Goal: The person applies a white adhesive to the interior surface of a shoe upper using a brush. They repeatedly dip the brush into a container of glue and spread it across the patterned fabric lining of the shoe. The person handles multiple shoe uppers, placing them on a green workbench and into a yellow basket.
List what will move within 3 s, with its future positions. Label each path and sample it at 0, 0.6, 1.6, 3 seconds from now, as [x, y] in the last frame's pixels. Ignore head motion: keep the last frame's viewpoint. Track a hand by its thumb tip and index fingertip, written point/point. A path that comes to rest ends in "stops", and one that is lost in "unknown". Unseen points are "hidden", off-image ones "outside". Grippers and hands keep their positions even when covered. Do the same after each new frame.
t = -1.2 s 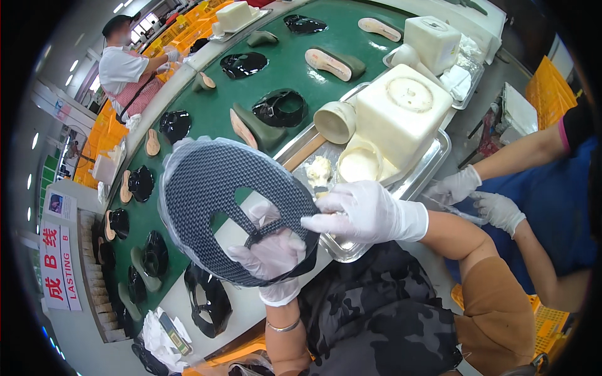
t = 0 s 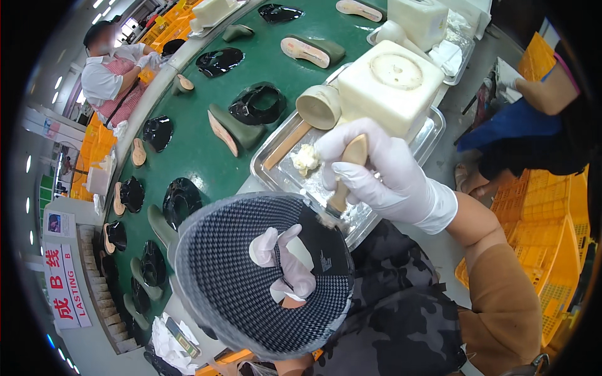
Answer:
black shoe upper with patterned lining: [263, 274] [268, 282] [254, 260] [235, 254]
wooden-handled glue brush: [344, 180] [337, 196] [347, 174] [348, 122]
glossy black shoe upper: [206, 308] [206, 308] [206, 308] [211, 293]
left hand: [294, 278]/[262, 238] [298, 283]/[255, 246] [262, 278]/[240, 242] [205, 313]/[195, 298]
right hand: [341, 168]/[331, 150] [331, 191]/[328, 176] [351, 160]/[349, 145] [339, 121]/[338, 112]

